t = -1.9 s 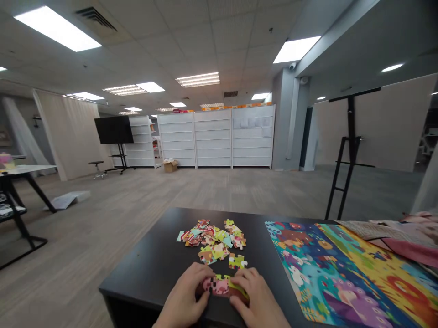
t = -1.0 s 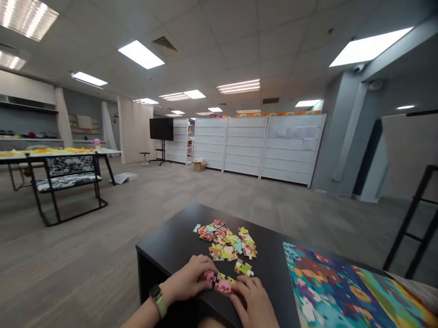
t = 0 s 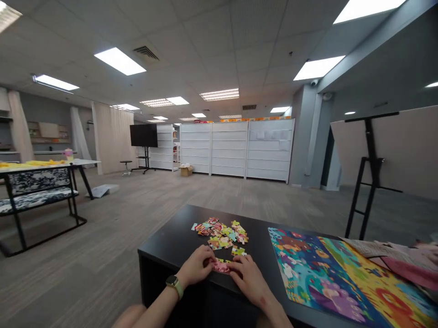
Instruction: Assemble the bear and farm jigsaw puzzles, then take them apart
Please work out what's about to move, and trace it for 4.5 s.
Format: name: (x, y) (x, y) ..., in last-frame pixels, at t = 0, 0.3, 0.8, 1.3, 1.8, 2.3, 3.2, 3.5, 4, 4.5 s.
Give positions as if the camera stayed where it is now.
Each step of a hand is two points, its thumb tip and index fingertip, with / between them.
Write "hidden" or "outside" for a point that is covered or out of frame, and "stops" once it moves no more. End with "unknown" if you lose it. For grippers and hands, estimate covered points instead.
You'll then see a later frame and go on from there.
joined pink pig puzzle section: (222, 266) (220, 266) (212, 258) (206, 236) stops
green and cream edge piece: (214, 242) (214, 242) (214, 242) (214, 242) (214, 243) (208, 247) (206, 251) (205, 249) (200, 252) (200, 250)
left hand: (212, 263)/(217, 265) (211, 265)/(215, 265) (214, 264)/(213, 263) (215, 266)/(215, 266) (213, 256)/(216, 251) (206, 247)/(209, 239) (199, 253)/(205, 249) (199, 252)/(205, 246) (197, 266)/(203, 251) (197, 267)/(203, 251)
right hand: (232, 271)/(225, 268) (232, 271)/(224, 269) (231, 270)/(223, 268) (231, 242)/(222, 236) (225, 242)/(219, 241) (218, 256)/(217, 261) (219, 261)/(214, 261) (223, 244)/(217, 241) (224, 250)/(216, 239) (219, 249)/(215, 243)

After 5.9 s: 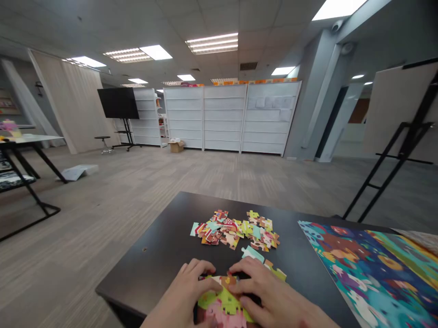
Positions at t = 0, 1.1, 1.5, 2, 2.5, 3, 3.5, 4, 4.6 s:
brown and green puzzle piece: (229, 287) (220, 279) stops
green tractor puzzle piece: (276, 272) (276, 272) (271, 273) (254, 273) (249, 277) (251, 278) (249, 269) (249, 274) (249, 276)
left hand: (217, 325)/(225, 292) outside/(215, 279) (209, 326)/(214, 279) outside/(215, 282) outside/(215, 282) (209, 326)/(214, 282) outside/(214, 283) (208, 326)/(214, 281) (207, 320)/(213, 282)
right hand: (246, 296)/(228, 293) (269, 239)/(262, 245) (274, 285)/(267, 265) (247, 263)/(246, 252) (254, 273)/(252, 268) (256, 269)/(250, 267) (260, 277)/(256, 267) (258, 281)/(253, 274) (253, 278)/(243, 267)

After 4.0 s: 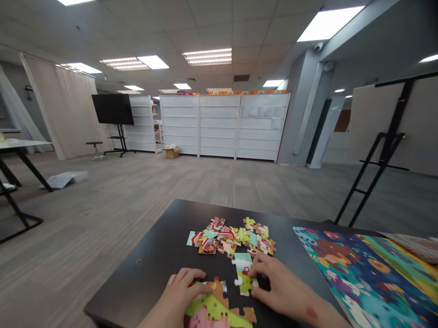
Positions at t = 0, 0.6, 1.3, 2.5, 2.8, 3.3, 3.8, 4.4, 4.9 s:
green tractor puzzle piece: (246, 283) (247, 284) hidden hidden (283, 280) stops
pale blue sky puzzle piece: (242, 263) (243, 263) (275, 263) stops
red white striped puzzle piece: hidden hidden (208, 246) (221, 251) (233, 268) hidden hidden hidden (251, 264)
left hand: outside/(211, 293) outside/(210, 294) (192, 251)/(198, 236) (215, 261)/(216, 261) (228, 282)/(231, 277) (220, 265)/(223, 262) (212, 267)/(217, 261) (219, 268)/(217, 261) (220, 268)/(221, 258)
right hand: (255, 290)/(251, 283) (251, 286)/(241, 276) (241, 272)/(229, 266) (245, 270)/(234, 257) (240, 280)/(229, 255) (248, 261)/(240, 259) (239, 276)/(232, 265) (238, 279)/(233, 267) outside

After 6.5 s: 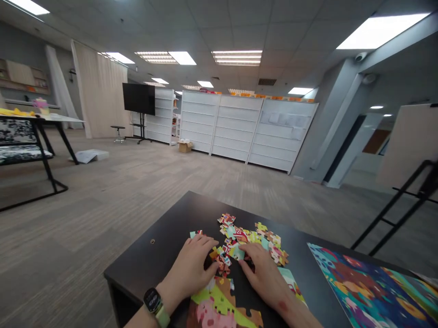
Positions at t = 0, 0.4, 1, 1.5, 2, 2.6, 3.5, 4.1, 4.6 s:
red barn window puzzle piece: hidden (230, 251) (230, 251) (229, 254) (217, 256) (217, 255) (223, 257) (204, 230) (215, 240)
left hand: (215, 263)/(221, 245) (215, 251)/(218, 240) (221, 275)/(227, 263) (226, 265)/(232, 263) (217, 263)/(216, 262) (217, 262)/(217, 251) (219, 268)/(227, 251) (203, 236)/(204, 225) (199, 247)/(202, 227)
right hand: (243, 260)/(237, 251) (251, 253)/(242, 248) (249, 246)/(244, 241) (250, 245)/(243, 239) (277, 234)/(268, 230) (271, 247)/(259, 242) (236, 271)/(229, 267) (240, 262)/(233, 258) (243, 265)/(235, 263)

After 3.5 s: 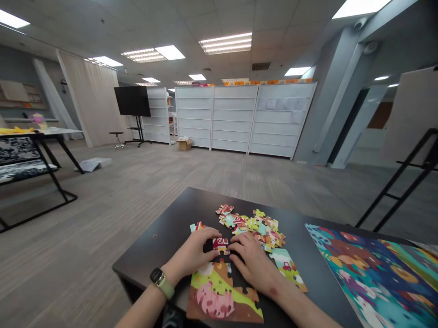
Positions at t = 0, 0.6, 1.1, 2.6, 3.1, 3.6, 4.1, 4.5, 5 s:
red barn window puzzle piece: (220, 244) (200, 221) (214, 229) (208, 232) (202, 234) (202, 228) stops
blue sky and roof puzzle piece: (196, 228) (197, 229) (197, 230) (188, 218) stops
red orange purple puzzle piece: (224, 210) (224, 210) (224, 210) (224, 210) (223, 210) (204, 237) (203, 243) (204, 243) (199, 246)
left hand: (217, 253)/(223, 238) (199, 226)/(200, 216) (198, 237)/(200, 219) (201, 236)/(205, 230) (196, 244)/(201, 234) (196, 238)/(201, 233) (196, 235)/(201, 230) (195, 241)/(204, 229) (197, 246)/(200, 239)
right hand: (233, 255)/(227, 252) (236, 247)/(230, 243) (239, 249)/(231, 248) (218, 238)/(208, 236) (224, 215)/(221, 209) (210, 245)/(206, 242) (214, 247)/(205, 247) (220, 248)/(213, 244) (224, 242)/(214, 238)

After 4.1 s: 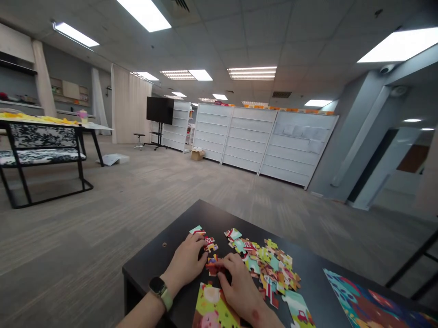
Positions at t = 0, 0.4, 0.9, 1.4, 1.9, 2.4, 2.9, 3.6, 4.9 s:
red orange purple puzzle piece: (214, 265) (214, 265) (209, 267) (206, 263) (203, 263) (201, 264) hidden hidden (192, 252)
red barn edge puzzle piece: (232, 234) (232, 234) (232, 234) (232, 234) (232, 234) (231, 234) (248, 249) (210, 272) (207, 280)
left hand: (205, 253)/(210, 250) (203, 260)/(214, 248) (206, 266)/(209, 259) (208, 263)/(215, 258) (205, 264)/(214, 259) (203, 266)/(213, 258) (197, 257)/(208, 256) (205, 273)/(212, 271) (185, 260)/(197, 244)
right hand: (223, 272)/(214, 270) (229, 274)/(222, 268) (234, 269)/(224, 261) (228, 271)/(217, 256) (237, 243)/(238, 241) (235, 240)/(236, 239) (249, 253)/(249, 252) (219, 282)/(211, 281) (230, 298)/(215, 304)

